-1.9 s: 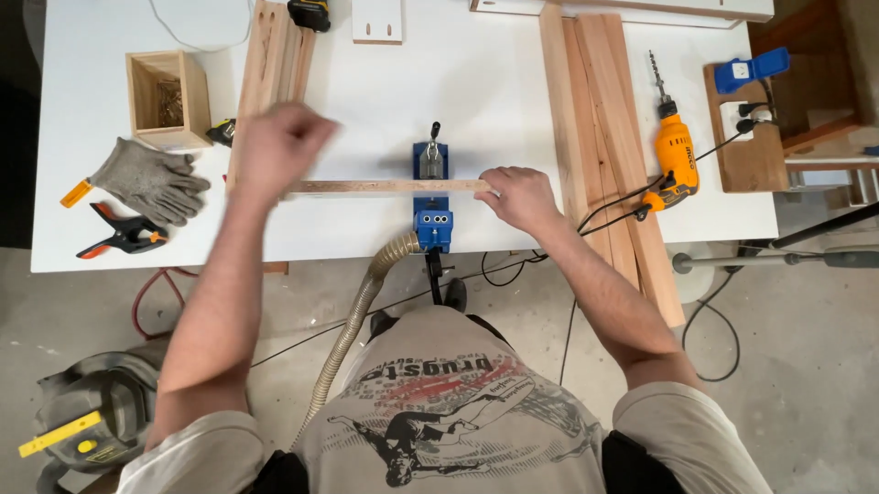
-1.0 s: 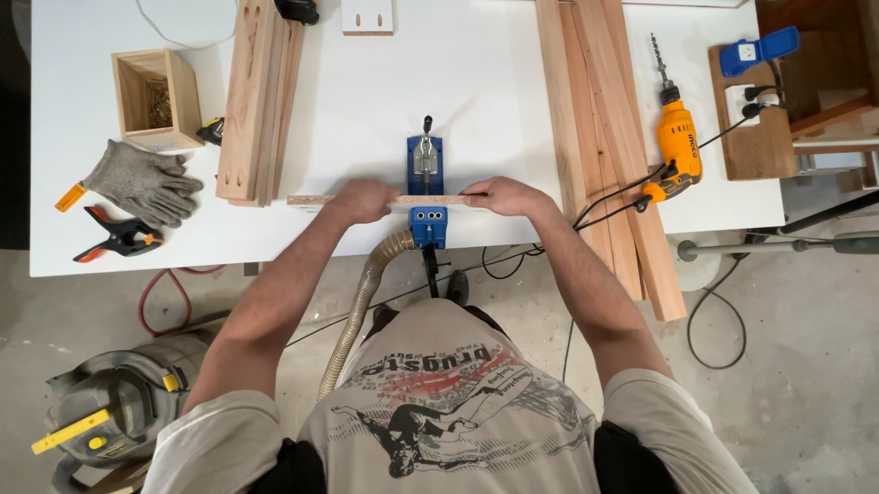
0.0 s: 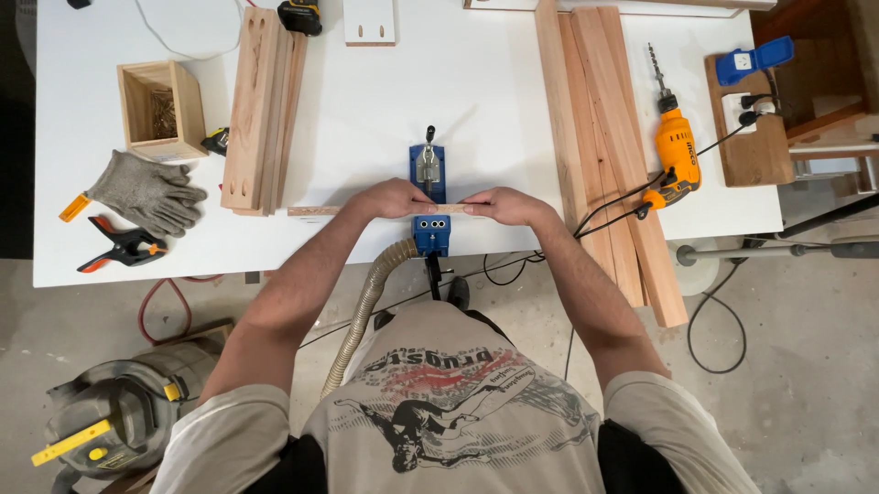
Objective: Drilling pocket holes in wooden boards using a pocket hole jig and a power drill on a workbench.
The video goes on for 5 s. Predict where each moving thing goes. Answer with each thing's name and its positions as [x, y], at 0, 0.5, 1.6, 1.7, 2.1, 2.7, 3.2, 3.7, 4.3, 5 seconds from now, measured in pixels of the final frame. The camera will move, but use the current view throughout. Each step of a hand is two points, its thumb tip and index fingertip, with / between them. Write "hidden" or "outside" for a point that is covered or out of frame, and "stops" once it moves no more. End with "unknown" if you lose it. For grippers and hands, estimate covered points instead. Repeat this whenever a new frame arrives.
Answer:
orange corded drill: [674, 151] [674, 151] [674, 151] [679, 151] [687, 148] [724, 163] [643, 309] [511, 301] [487, 277] [472, 260]
right hand: [460, 211]/[461, 205] [444, 148]/[446, 132] [650, 156]/[663, 163] [678, 183]/[697, 212] [689, 167]/[670, 179] [734, 197]/[709, 204] [662, 386]/[675, 381] [543, 370]/[571, 352] [514, 338]/[544, 312] [493, 312]/[524, 290]

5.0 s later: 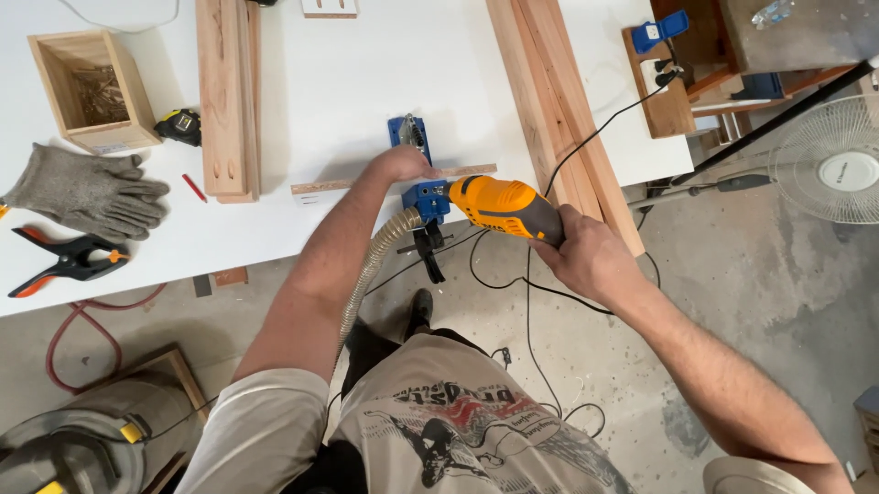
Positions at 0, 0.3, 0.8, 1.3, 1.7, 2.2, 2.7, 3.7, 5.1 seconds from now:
white laminated board with chipboard edge: [394, 180] [396, 181] [396, 181] [395, 178] [391, 176] [401, 179] [408, 178] [395, 180] [432, 173]
orange corded drill: [504, 207] [503, 206] [501, 206] [544, 207] [718, 193] [625, 128] [594, 107] [605, 100] [597, 104]
left hand: [444, 175]/[430, 173] [443, 173]/[432, 177] [443, 172]/[433, 179] [445, 174]/[429, 173] [445, 171]/[425, 171] [452, 171]/[426, 176] [454, 172]/[430, 178] [405, 202]/[389, 182] [431, 171]/[423, 171]
right hand: [538, 248]/[558, 226] [535, 248]/[555, 229] [533, 244]/[548, 218] [586, 252]/[608, 218] [735, 244]/[718, 241] [624, 157]/[616, 159] [598, 132]/[589, 135] [605, 134]/[610, 135] [495, 175]/[481, 165]

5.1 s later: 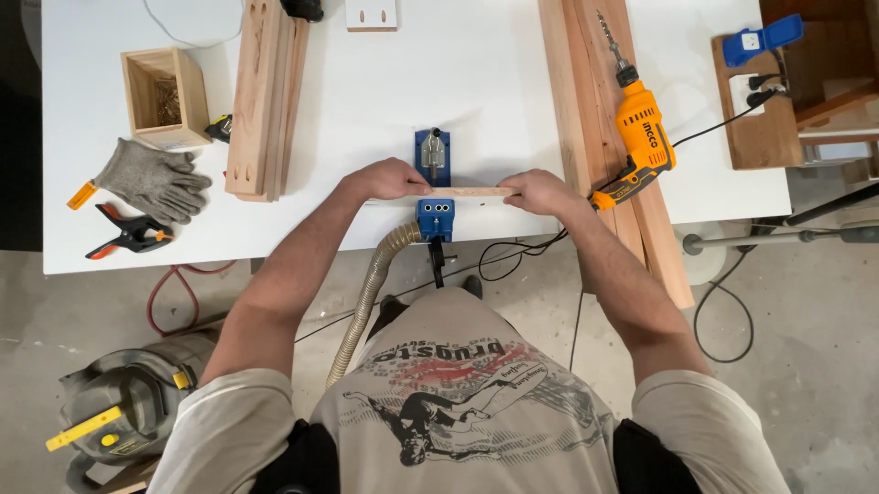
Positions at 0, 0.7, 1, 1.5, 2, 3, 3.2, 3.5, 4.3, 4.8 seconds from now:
white laminated board with chipboard edge: [437, 192] [453, 193] [454, 193] [465, 193] [466, 193] [466, 195] [468, 194] [474, 192] [476, 199] [464, 198]
orange corded drill: [641, 132] [641, 132] [641, 132] [641, 132] [641, 132] [641, 132] [641, 132] [645, 124] [657, 134] [640, 277]
right hand: [504, 201]/[494, 187] [512, 202]/[504, 189] [511, 202]/[504, 190] [454, 201]/[453, 182] [447, 207]/[455, 202] [435, 154]/[429, 155] [431, 163]/[434, 169] [634, 165]/[644, 175] [661, 168]/[642, 169] [663, 349]/[659, 367]

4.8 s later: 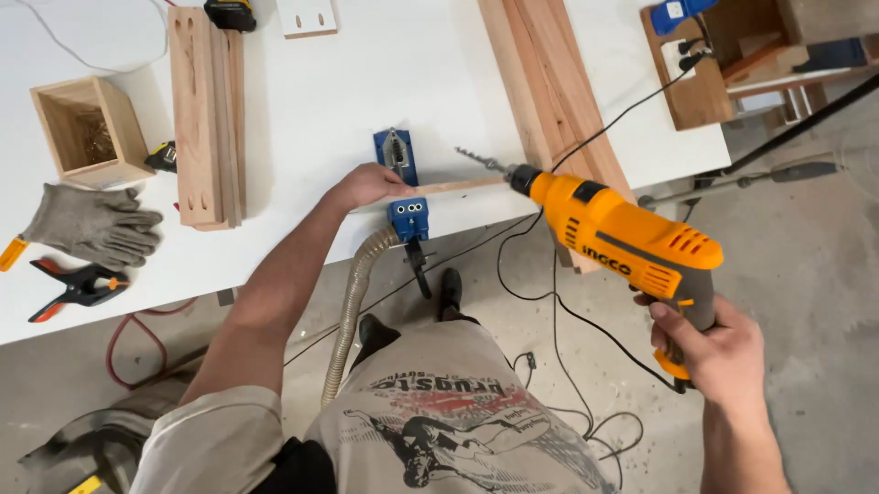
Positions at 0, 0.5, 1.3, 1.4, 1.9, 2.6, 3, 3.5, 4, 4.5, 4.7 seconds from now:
orange corded drill: [625, 239] [503, 273] [469, 254] [457, 250] [449, 243] [451, 232] [451, 233] [529, 251] [638, 224] [622, 125] [620, 119]
right hand: [658, 303]/[656, 321] [540, 335]/[556, 348] [508, 313]/[522, 307] [494, 306]/[511, 315] [482, 298]/[501, 313] [476, 285]/[499, 290] [481, 281]/[502, 287] [577, 318]/[585, 299] [646, 276]/[624, 264] [633, 161]/[618, 156] [631, 153]/[618, 150]

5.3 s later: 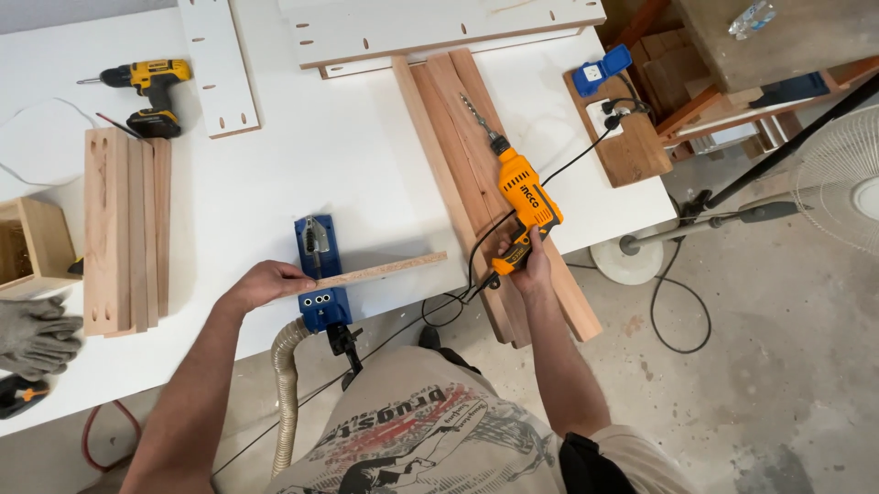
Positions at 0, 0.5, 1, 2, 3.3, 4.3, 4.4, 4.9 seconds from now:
white laminated board with chipboard edge: [352, 277] [349, 275] [348, 271] [289, 243] [196, 195] [199, 28] stops
toggle clamp lever of the blue pocket hole jig: [315, 239] [315, 239] [306, 231] hidden [303, 211] stops
left hand: [318, 285]/[312, 283] [309, 283]/[305, 292] [295, 294]/[294, 293] [233, 319]/[223, 306] [193, 231]/[226, 228] [223, 287]/[190, 272] stops
right hand: [534, 223]/[514, 230] [545, 242]/[548, 246] [296, 259]/[300, 224] [352, 315]/[345, 321] [267, 326]/[257, 266] [198, 98]/[236, 63] [196, 94]/[233, 61] [192, 104]/[226, 73]

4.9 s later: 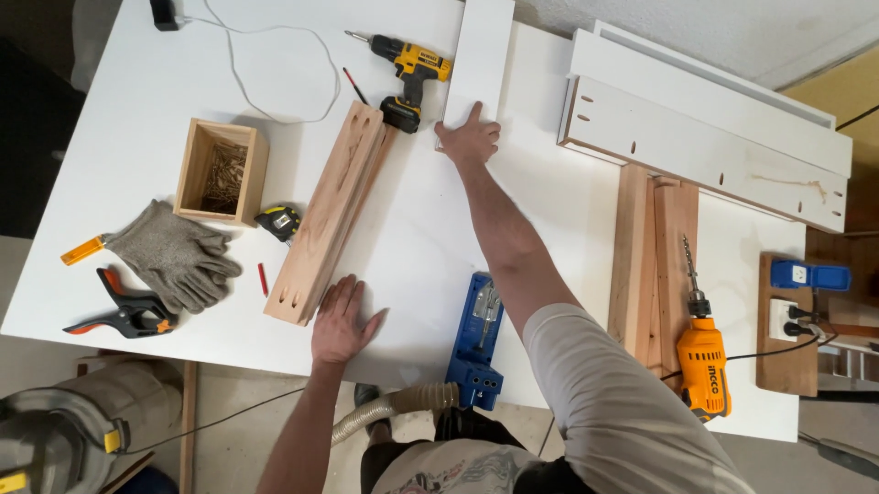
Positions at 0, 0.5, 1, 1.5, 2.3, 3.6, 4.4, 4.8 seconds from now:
white laminated board with chipboard edge: [481, 58] [470, 152] stops
left hand: [385, 312]/[363, 282] [383, 323]/[361, 295] [437, 343]/[429, 336] [449, 331]/[443, 331] [467, 365]/[444, 363] [353, 358]/[350, 355] outside/[498, 477] outside
right hand: [436, 121]/[479, 106] [514, 251]/[513, 246] [478, 372]/[482, 383] [517, 352]/[505, 341] [464, 372]/[482, 381] [516, 422]/[513, 422] outside outside/[404, 478]

